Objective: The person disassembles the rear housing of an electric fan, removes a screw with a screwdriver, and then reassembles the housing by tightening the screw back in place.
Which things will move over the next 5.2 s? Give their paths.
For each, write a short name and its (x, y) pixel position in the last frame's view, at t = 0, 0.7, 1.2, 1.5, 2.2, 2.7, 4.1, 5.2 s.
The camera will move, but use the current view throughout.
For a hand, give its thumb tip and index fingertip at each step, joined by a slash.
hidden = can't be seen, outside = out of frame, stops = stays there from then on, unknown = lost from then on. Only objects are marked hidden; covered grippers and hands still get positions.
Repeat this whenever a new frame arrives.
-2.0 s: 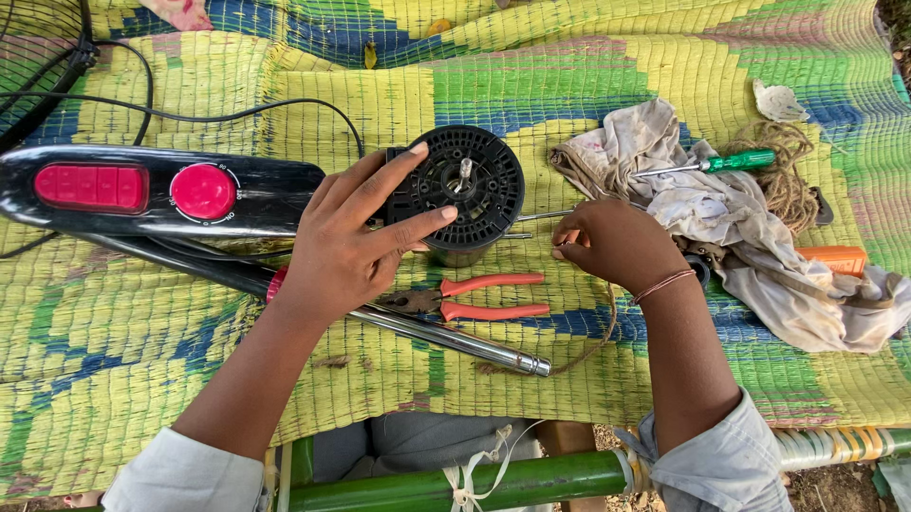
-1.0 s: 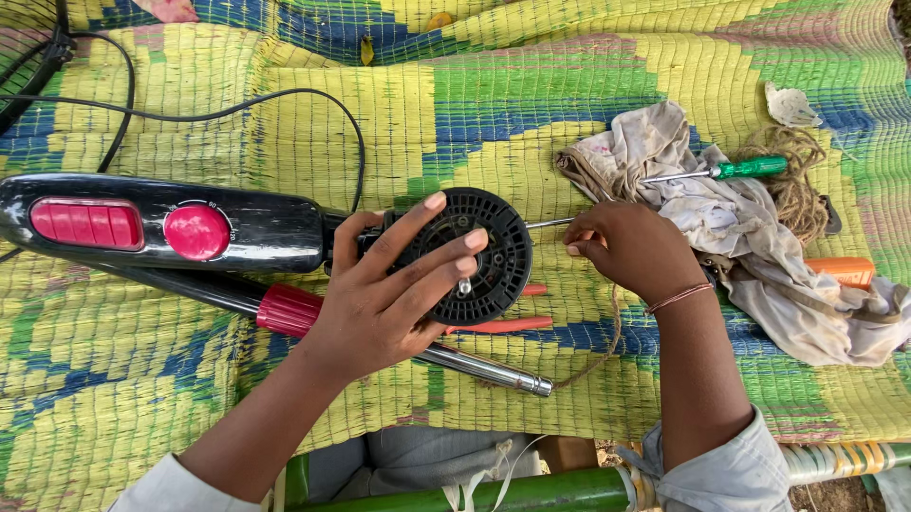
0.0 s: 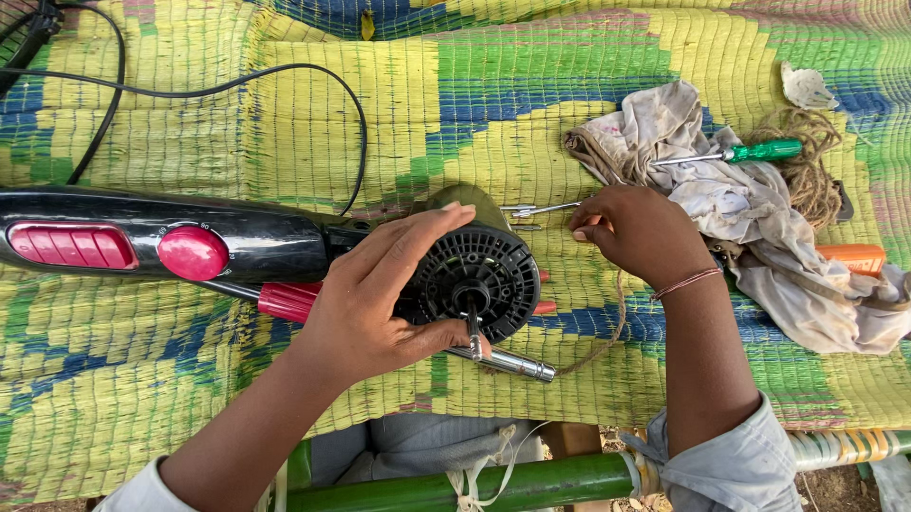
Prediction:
black fan body with motor housing and pink controls: (263, 249) (257, 251) (258, 248) (255, 250) (255, 250) (249, 250) (237, 262) (232, 263)
small silver screw: hidden hidden hidden hidden hidden (497, 289) (487, 287) (479, 273)
left hand: (480, 347)/(452, 207) (484, 348)/(485, 229) (500, 337)/(489, 238) (499, 341)/(488, 237) (499, 343)/(483, 239) (495, 350)/(483, 239) (491, 357)/(480, 236) (488, 357)/(476, 236)
right hand: (579, 234)/(580, 230) (577, 235)/(580, 229) (579, 234)/(581, 229) (578, 236)/(581, 226) (587, 225)/(584, 213) (509, 293)/(503, 284) (494, 298)/(484, 280) (496, 274)/(484, 255)

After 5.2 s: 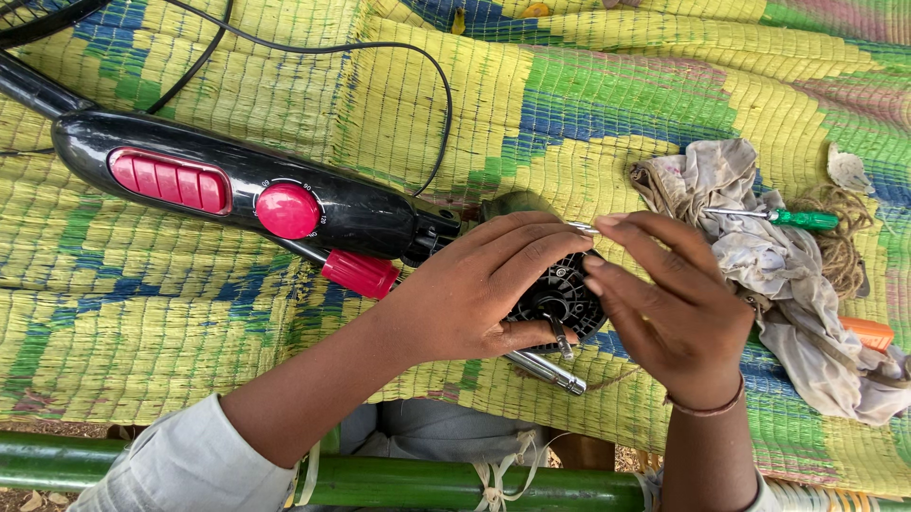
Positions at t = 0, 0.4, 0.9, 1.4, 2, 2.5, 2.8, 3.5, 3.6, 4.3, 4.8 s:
black fan body with motor housing and pink controls: (339, 216) (355, 217) (363, 223) (356, 222) (349, 214) (348, 214) (350, 216) (345, 227) stops
green-handled screwdriver: (781, 216) (781, 216) (785, 213) outside (698, 392) (691, 388) (688, 391) (636, 355) (623, 387) (598, 352) (594, 369)
left hand: (561, 355)/(588, 236) (561, 350)/(585, 238) (562, 350)/(586, 239) (555, 346)/(581, 239) (556, 338)/(582, 233) (557, 343)/(582, 235) (557, 340)/(582, 237) stops
right hand: (581, 277)/(584, 256) (702, 255)/(682, 237) (780, 205)/(801, 207) outside (828, 423)/(697, 374) (824, 423)/(689, 361) (733, 426)/(681, 326) (595, 322)/(594, 291) (584, 332)/(599, 304) (565, 307)/(571, 286) (546, 288)/(574, 287)

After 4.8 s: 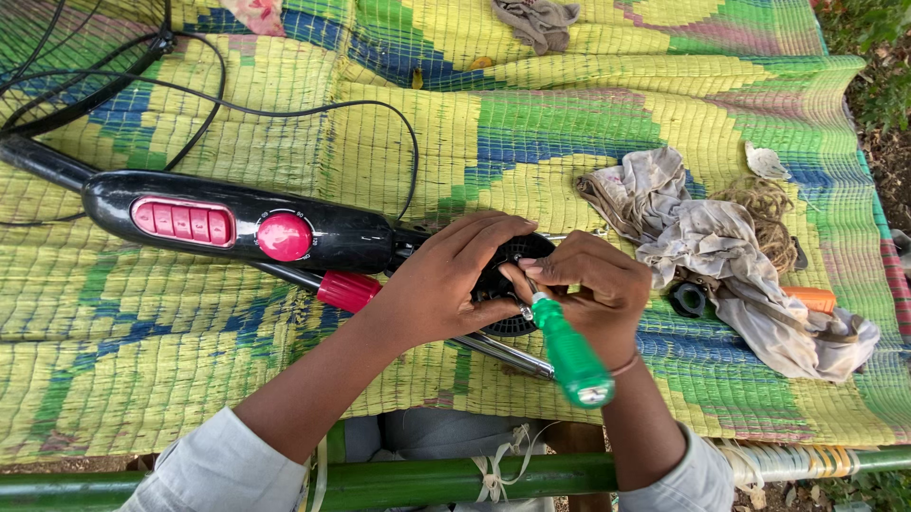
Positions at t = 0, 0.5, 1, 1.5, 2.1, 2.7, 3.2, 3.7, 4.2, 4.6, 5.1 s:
black fan body with motor housing and pink controls: (333, 238) (336, 237) (343, 235) (345, 236) (349, 238) (345, 241) (344, 241) (344, 239) (344, 239) (346, 240) (356, 243)
green-handled screwdriver: (558, 333) (716, 244) (720, 212) (709, 225) (668, 270) (656, 308) (652, 321) (644, 322) (646, 307) (534, 347) (545, 333)
left hand: (524, 316)/(525, 225) (525, 325)/(527, 226) (525, 336)/(532, 229) (525, 324)/(529, 222) (538, 320)/(525, 230) (538, 328)/(523, 228) (540, 327)/(526, 225) (538, 326)/(529, 223) (537, 327)/(529, 224) (529, 303)/(529, 224) (539, 309)/(519, 235)
right hand: (508, 271)/(528, 263) (597, 237)/(611, 218) (623, 214)/(645, 176) (638, 224)/(640, 189) (598, 272)/(617, 230) (590, 288)/(607, 264) (580, 292)/(600, 270) (574, 293)/(596, 273) (581, 285)/(593, 257) (546, 290)/(525, 276) (526, 288)/(548, 271)

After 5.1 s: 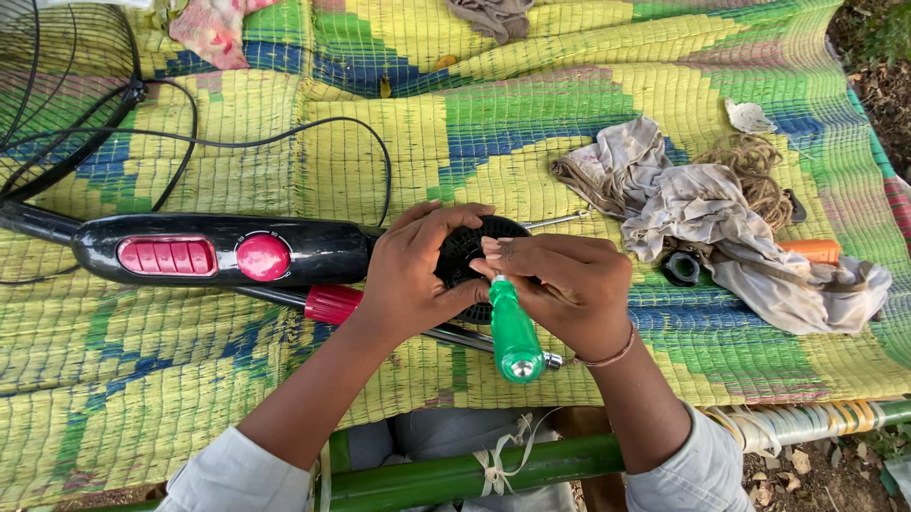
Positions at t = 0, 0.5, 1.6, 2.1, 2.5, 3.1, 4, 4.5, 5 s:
green-handled screwdriver: (507, 313) (549, 283) (598, 210) (602, 200) (623, 174) (527, 293) (521, 299) (612, 326) (535, 325)
left hand: (503, 290)/(473, 221) (502, 287)/(475, 216) (493, 276)/(476, 220) (516, 318)/(524, 195) (517, 307)/(546, 220) (519, 283)/(517, 187) (520, 279)/(513, 180) stops
right hand: (484, 272)/(499, 251) (487, 250)/(524, 247) (587, 234)/(603, 229) (578, 222)/(578, 208) (593, 198)/(600, 183) (525, 315)/(521, 286) (537, 300)/(527, 273) (540, 297)/(543, 287) (509, 314)/(512, 290)

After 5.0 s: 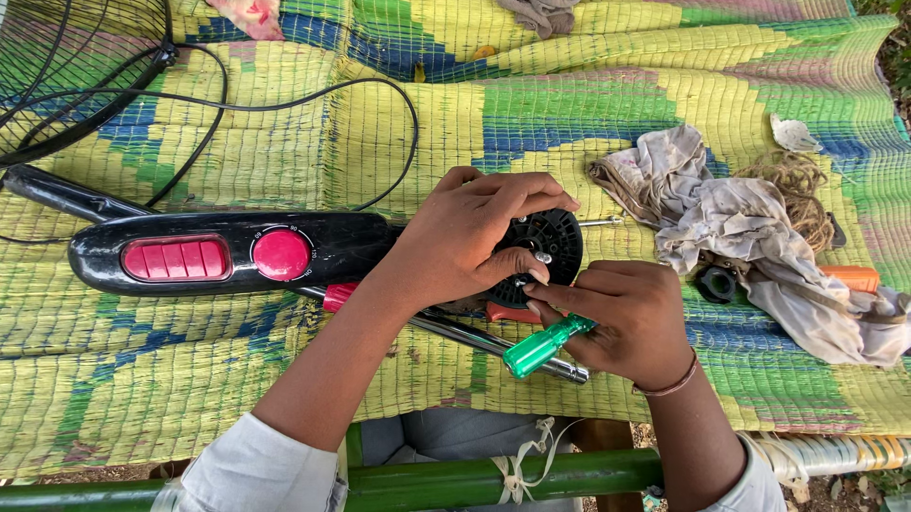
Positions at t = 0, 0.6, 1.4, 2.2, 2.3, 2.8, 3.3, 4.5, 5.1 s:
black fan body with motor housing and pink controls: (332, 249) (334, 247) (336, 248) (333, 223) stops
green-handled screwdriver: (562, 333) (561, 346) (562, 335) (746, 248) (708, 230) (667, 210) (666, 220) (605, 224) (605, 198)
small silver screw: (520, 283) (521, 280) (527, 282) (524, 241) stops
left hand: (550, 278)/(554, 177) (548, 276)/(556, 180) (546, 270)/(558, 182) (525, 203)/(528, 192) (523, 206)/(530, 194) (526, 209)/(532, 187) (530, 210)/(530, 190) (528, 209)/(528, 189) (522, 207)/(528, 188)
right hand: (535, 319)/(541, 293) (531, 321)/(529, 296) (539, 319)/(531, 292) (734, 263)/(771, 197) (698, 241)/(716, 184) (659, 232)/(690, 177) (650, 239)/(690, 184) (559, 241)/(569, 210) (539, 231)/(536, 219)

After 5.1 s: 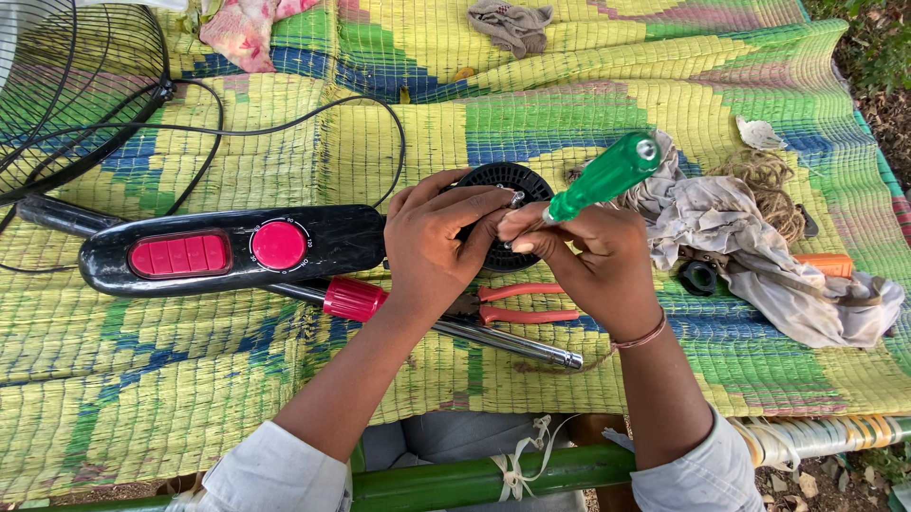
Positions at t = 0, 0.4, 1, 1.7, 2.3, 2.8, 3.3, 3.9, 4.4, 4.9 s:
black fan body with motor housing and pink controls: (327, 239) (331, 239) (332, 242) (331, 246) (327, 277) (332, 276) (316, 249) (317, 236) (320, 253) (322, 210)
green-handled screwdriver: (576, 199) (584, 191) (573, 192) (579, 184) (537, 205) (526, 202) (498, 129) (509, 106) (539, 110) (526, 110)
left hand: (504, 214)/(508, 196) (492, 208)/(512, 195) (561, 235)/(552, 173) (615, 134)/(619, 82) (592, 164)/(623, 113) (580, 152)/(608, 110) (522, 142)/(505, 95) (527, 114)/(527, 76) (552, 147)/(545, 142) (551, 139)/(542, 147)
right hand: (520, 234)/(516, 222) (514, 229)/(532, 228) (506, 234)/(532, 232) (512, 232)/(536, 231) (500, 252)/(532, 261) (500, 295)/(553, 291) (485, 366)/(540, 366) (456, 427)/(475, 415) (447, 490)/(477, 464) (630, 150)/(609, 172)

